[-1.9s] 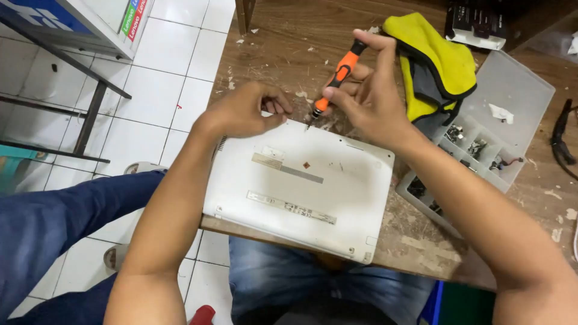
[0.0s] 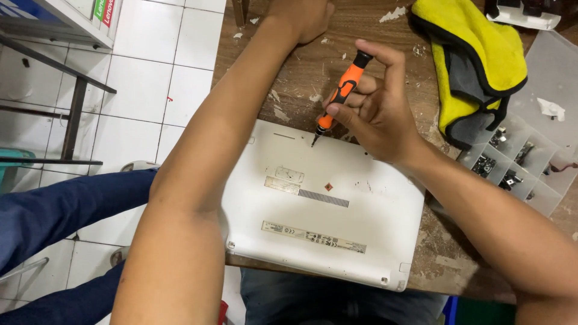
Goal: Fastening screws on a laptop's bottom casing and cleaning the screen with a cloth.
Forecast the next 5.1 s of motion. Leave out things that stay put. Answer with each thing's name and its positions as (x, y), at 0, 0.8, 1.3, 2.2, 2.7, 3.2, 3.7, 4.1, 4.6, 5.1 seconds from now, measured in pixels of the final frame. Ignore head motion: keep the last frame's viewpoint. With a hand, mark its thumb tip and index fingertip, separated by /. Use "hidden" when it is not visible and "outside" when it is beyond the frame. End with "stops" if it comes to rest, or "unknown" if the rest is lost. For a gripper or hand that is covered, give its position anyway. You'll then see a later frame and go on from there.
orange and black screwdriver: (342, 92) (330, 93) (323, 96) (323, 98) (317, 100) (325, 111) (348, 110) (356, 109) (364, 104) (357, 101)
right hand: (331, 111)/(360, 53) (319, 110)/(349, 53) (317, 115)/(336, 62) (314, 118)/(335, 65) (310, 122)/(324, 77) (321, 128)/(331, 84) (342, 125)/(360, 75) (349, 124)/(370, 70) (344, 122)/(375, 77) (338, 123)/(365, 75)

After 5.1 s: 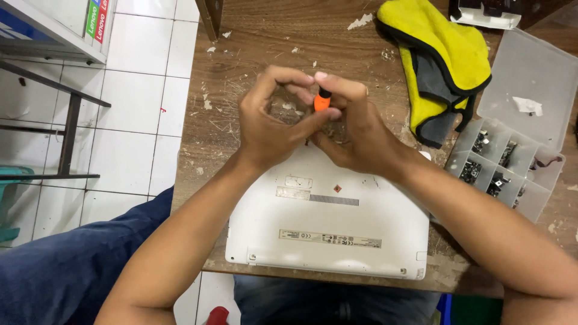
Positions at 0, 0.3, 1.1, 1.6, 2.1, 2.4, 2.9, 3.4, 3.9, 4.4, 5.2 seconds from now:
orange and black screwdriver: (321, 107) (318, 102) (318, 104) (318, 101) (319, 109) (317, 106) (320, 107) (315, 107) (315, 113) (320, 112) (550, 139)
left hand: (335, 113)/(311, 85) (323, 106)/(308, 66) (325, 103)/(314, 57) (320, 97)/(313, 45) (324, 106)/(313, 45) (326, 102)/(323, 45) (329, 107)/(321, 40) (329, 105)/(327, 53) (293, 92)/(318, 72) (309, 113)/(325, 97) (397, 175)/(379, 167)
right hand: (308, 128)/(324, 83) (312, 124)/(321, 74) (309, 129)/(319, 78) (310, 127)/(317, 76) (305, 129)/(320, 82) (307, 128)/(316, 82) (304, 130)/(319, 86) (309, 127)/(312, 82) (305, 136)/(317, 87) (310, 133)/(323, 78) (501, 156)/outside

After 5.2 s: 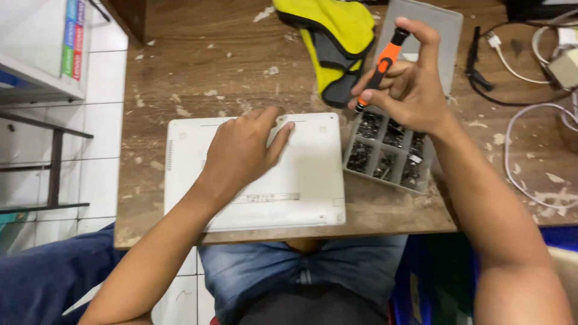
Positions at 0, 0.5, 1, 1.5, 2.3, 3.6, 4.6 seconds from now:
orange and black screwdriver: (382, 69) (429, 62) (415, 82) (415, 107) (427, 117) (407, 119) (392, 124)
left hand: (291, 128)/(276, 125) (354, 116)/(374, 118) (350, 135)/(363, 139) (355, 157)/(361, 159) (354, 157)/(366, 158) (352, 159)/(358, 161) (349, 141)/(354, 143)
right hand: (362, 94)/(396, 28) (401, 90)/(448, 22) (392, 109)/(422, 42) (400, 131)/(404, 90) (411, 145)/(417, 125) (389, 138)/(395, 115) (374, 145)/(376, 129)

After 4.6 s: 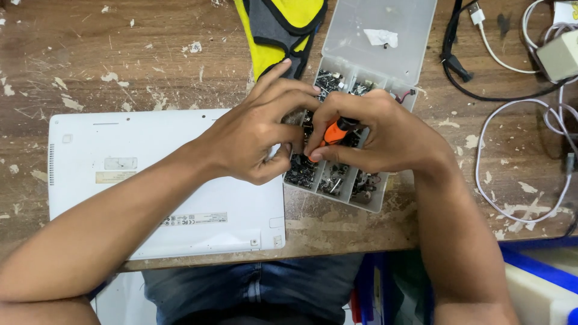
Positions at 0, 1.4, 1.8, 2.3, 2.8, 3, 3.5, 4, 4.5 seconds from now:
orange and black screwdriver: (332, 135) (367, 98) (367, 98) (364, 101) (369, 95) (379, 78) (385, 65) (379, 65) (381, 69)
left hand: (285, 150)/(293, 152) (313, 169)/(308, 162) (310, 169)/(302, 164) (310, 171)/(298, 166) (315, 161)/(310, 154) (313, 138)/(314, 129) (306, 114)/(305, 104) (302, 111)/(300, 102) (302, 119)/(306, 102)
right hand: (310, 162)/(310, 142) (342, 109)/(370, 73) (344, 110)/(370, 75) (339, 113)/(366, 80) (344, 108)/(373, 74) (354, 86)/(387, 56) (365, 58)/(409, 40) (357, 69)/(400, 47) (358, 83)/(402, 56)

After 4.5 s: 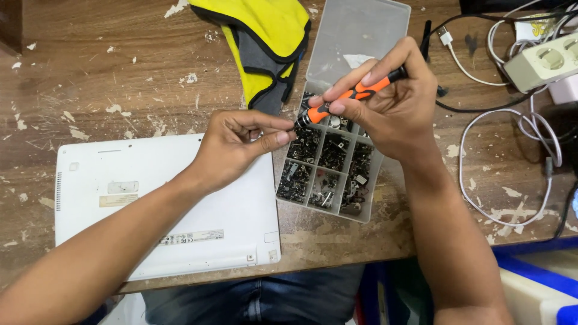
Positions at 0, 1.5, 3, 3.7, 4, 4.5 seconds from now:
orange and black screwdriver: (352, 96) (331, 104) (191, 151) (219, 111) (248, 107) (215, 68)
white laptop: (169, 207) (165, 207) (129, 228) (131, 224) (117, 231) (139, 223)
tiny screw: (290, 131) (269, 150) (116, 178) (161, 121) (186, 115) (163, 97)
left hand: (289, 140)/(292, 125) (279, 148)/(254, 128) (219, 302)/(256, 250) outside/(205, 314) (198, 209)/(190, 213) (205, 146)/(211, 108)
right hand: (334, 108)/(369, 84) (318, 111)/(350, 69) (180, 145)/(204, 126) (214, 107)/(246, 89) (243, 101)/(278, 84) (207, 68)/(253, 24)

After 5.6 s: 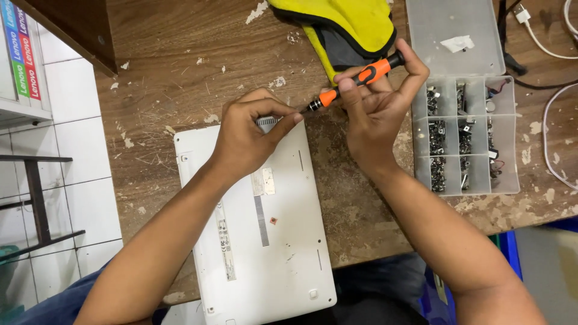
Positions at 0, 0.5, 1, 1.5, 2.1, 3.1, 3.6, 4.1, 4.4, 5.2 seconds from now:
orange and black screwdriver: (357, 81) (359, 82) (343, 87) (338, 90) (332, 95) (327, 93) (322, 97) (324, 95) (323, 95) (327, 88)
left hand: (301, 118)/(298, 115) (308, 125)/(300, 108) (299, 135)/(295, 110) stops
right hand: (346, 79)/(396, 46) (351, 78)/(399, 47) (329, 90)/(369, 55) (324, 96)/(362, 61) (318, 107)/(351, 67) (315, 110)/(343, 62) (312, 113)/(334, 67) (301, 110)/(336, 67) (304, 109)/(335, 65) (307, 104)/(340, 57)

